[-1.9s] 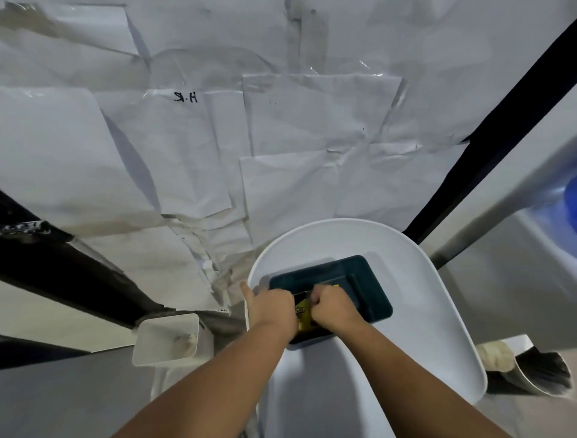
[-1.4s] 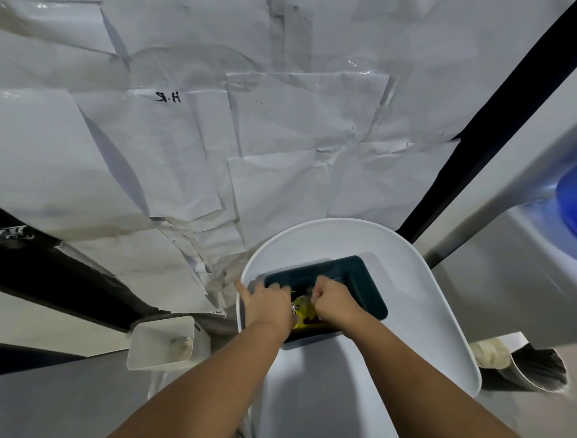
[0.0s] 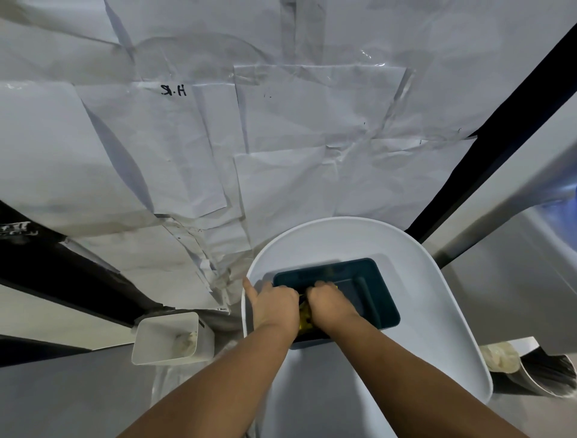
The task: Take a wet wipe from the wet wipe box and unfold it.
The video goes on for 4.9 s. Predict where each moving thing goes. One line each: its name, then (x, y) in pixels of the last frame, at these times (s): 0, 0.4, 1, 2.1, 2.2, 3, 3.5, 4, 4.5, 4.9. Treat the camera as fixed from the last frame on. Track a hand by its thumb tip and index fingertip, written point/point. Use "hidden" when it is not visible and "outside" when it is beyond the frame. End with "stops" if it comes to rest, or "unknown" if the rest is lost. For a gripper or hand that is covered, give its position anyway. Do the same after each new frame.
white wet wipe: hidden hidden (305, 302) (309, 294) (304, 295) (319, 283) (328, 279) (328, 277) (307, 295) (316, 281)
yellow wet wipe packet: (305, 317) (306, 319) (312, 322) (311, 325) (310, 325) (311, 327) (311, 335) (311, 348) stops
left hand: (278, 311)/(289, 311) (278, 310)/(288, 309) (277, 312)/(288, 308) (276, 314)/(288, 310) (277, 315)/(287, 310) (278, 310)/(287, 311) (294, 300)/(304, 281) (310, 283)/(308, 288) (301, 283)/(308, 281) (269, 281)/(278, 273)
right hand: (317, 304)/(313, 300) (314, 301)/(309, 298) (317, 302)/(311, 302) (324, 289)/(319, 294) (313, 290)/(312, 293) (329, 269)/(326, 268) (342, 261)/(340, 261) (344, 258)/(353, 255) (310, 282)/(309, 290) (355, 279)/(349, 278)

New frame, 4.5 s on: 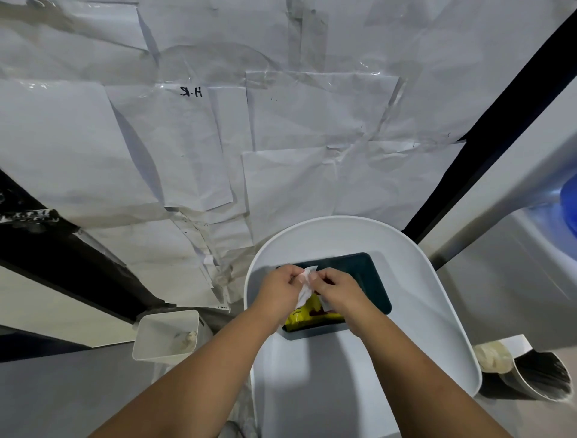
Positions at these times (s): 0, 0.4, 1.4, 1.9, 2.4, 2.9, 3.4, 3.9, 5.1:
white wet wipe: (307, 285) (315, 273) (320, 267) (315, 274) (307, 286) (312, 280) (306, 265) (289, 255) (292, 272)
left hand: (301, 275)/(308, 273) (271, 272)/(280, 265) (306, 274)/(308, 270) (301, 266)/(300, 271) (300, 251)/(292, 270) (304, 252)/(294, 268) (298, 266)/(296, 267) (269, 252)/(277, 245) (289, 268)/(284, 249)
right hand: (310, 274)/(309, 281) (352, 272)/(346, 271) (338, 260)/(330, 265) (327, 277)/(329, 269) (306, 278)/(307, 278) (311, 270)/(313, 275) (314, 264)/(312, 266) (323, 269)/(319, 266) (298, 262)/(302, 266)

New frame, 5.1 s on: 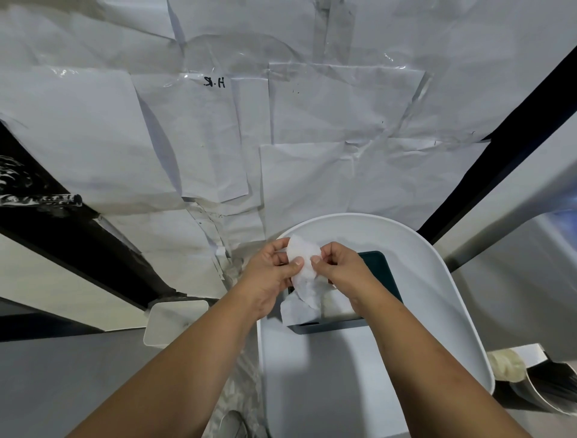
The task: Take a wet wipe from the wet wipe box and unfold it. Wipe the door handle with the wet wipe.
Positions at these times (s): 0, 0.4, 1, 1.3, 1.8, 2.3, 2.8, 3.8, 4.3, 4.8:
white wet wipe: (305, 266) (307, 272) (302, 269) (290, 272) (294, 287) (269, 273) (195, 280) (46, 292) (69, 257) (88, 221)
left hand: (303, 263)/(297, 243) (301, 260)/(297, 263) (291, 260)/(289, 260) (261, 260)/(268, 269) (267, 262)/(260, 264) (248, 286)/(241, 271) (136, 283)/(153, 274) outside/(9, 281) (23, 262)/(43, 262) outside
right hand: (312, 257)/(315, 261) (326, 254)/(322, 258) (333, 250)/(326, 248) (325, 245)/(316, 250) (304, 248)/(301, 263) (283, 234)/(276, 247) (231, 244)/(222, 254) (65, 262)/(75, 266) (68, 223)/(76, 228) (88, 206)/(79, 198)

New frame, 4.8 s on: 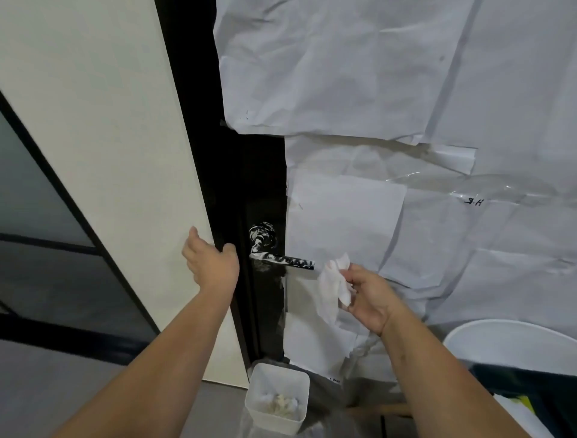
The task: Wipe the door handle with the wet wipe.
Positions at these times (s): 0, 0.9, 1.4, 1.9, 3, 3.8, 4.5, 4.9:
white wet wipe: (333, 287) (294, 278) (297, 284) (311, 261) (289, 275) (284, 284) (268, 285) (282, 271)
left hand: (226, 247)/(192, 231) (231, 230)/(191, 188) stops
right hand: (335, 274)/(329, 267) (310, 267)/(302, 269) (309, 273)/(303, 282) (323, 280)/(312, 271) (300, 288)/(298, 266) (296, 296)/(289, 273) (284, 298)/(269, 277) (303, 283)/(293, 275)

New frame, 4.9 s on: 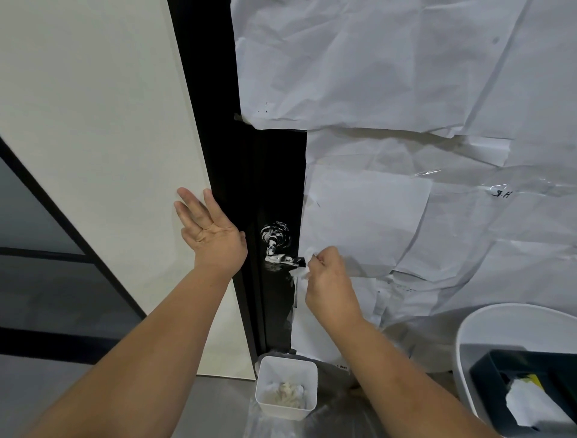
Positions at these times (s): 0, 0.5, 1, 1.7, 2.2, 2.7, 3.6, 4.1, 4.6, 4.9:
white wet wipe: (301, 273) (287, 259) (279, 269) (280, 269) (264, 285) (296, 274) (283, 284) (265, 282) (273, 300) (277, 267)
left hand: (241, 232)/(200, 194) (241, 233)/(201, 193) (241, 231)/(199, 194) (240, 232)/(199, 194) (242, 234)/(201, 194) (240, 232)/(199, 195) (240, 232)/(199, 196) (241, 232)/(199, 195) (241, 238)/(209, 203) (242, 241)/(244, 224)
right hand: (324, 284)/(314, 277) (308, 281)/(292, 270) (302, 287)/(289, 280) (283, 278)/(281, 253) (276, 291)/(266, 273) (315, 281)/(307, 275) (295, 283)/(293, 271) (277, 287)/(267, 266) (285, 294)/(274, 283) (288, 272)/(279, 257)

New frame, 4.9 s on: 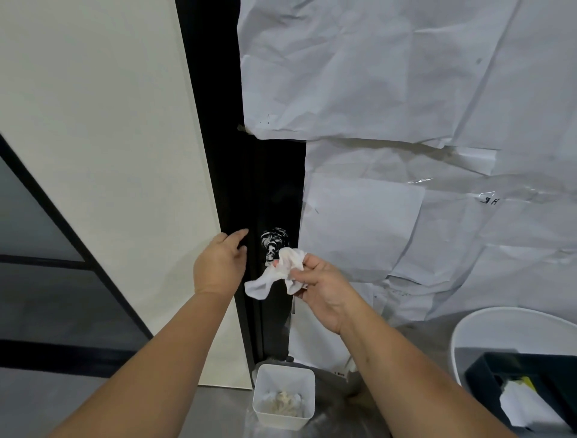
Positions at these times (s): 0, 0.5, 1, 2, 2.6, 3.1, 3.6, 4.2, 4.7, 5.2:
white wet wipe: (278, 272) (272, 255) (280, 261) (254, 271) (280, 264) (271, 263) (277, 265) (274, 255) (275, 258) (275, 261)
left hand: (242, 247)/(245, 230) (255, 251)/(256, 255) (245, 272)/(241, 269) (234, 253)/(232, 264) (286, 258)/(270, 253) (257, 246)/(259, 255) (274, 247)/(265, 253) (272, 257)/(271, 250) (273, 245)/(268, 255) (274, 249)/(266, 247)
right hand: (288, 276)/(280, 261) (276, 259)/(273, 240) (310, 240)/(300, 230) (310, 268)/(299, 260) (311, 272)/(303, 266) (313, 276)/(303, 267) (311, 275)/(301, 266) stops

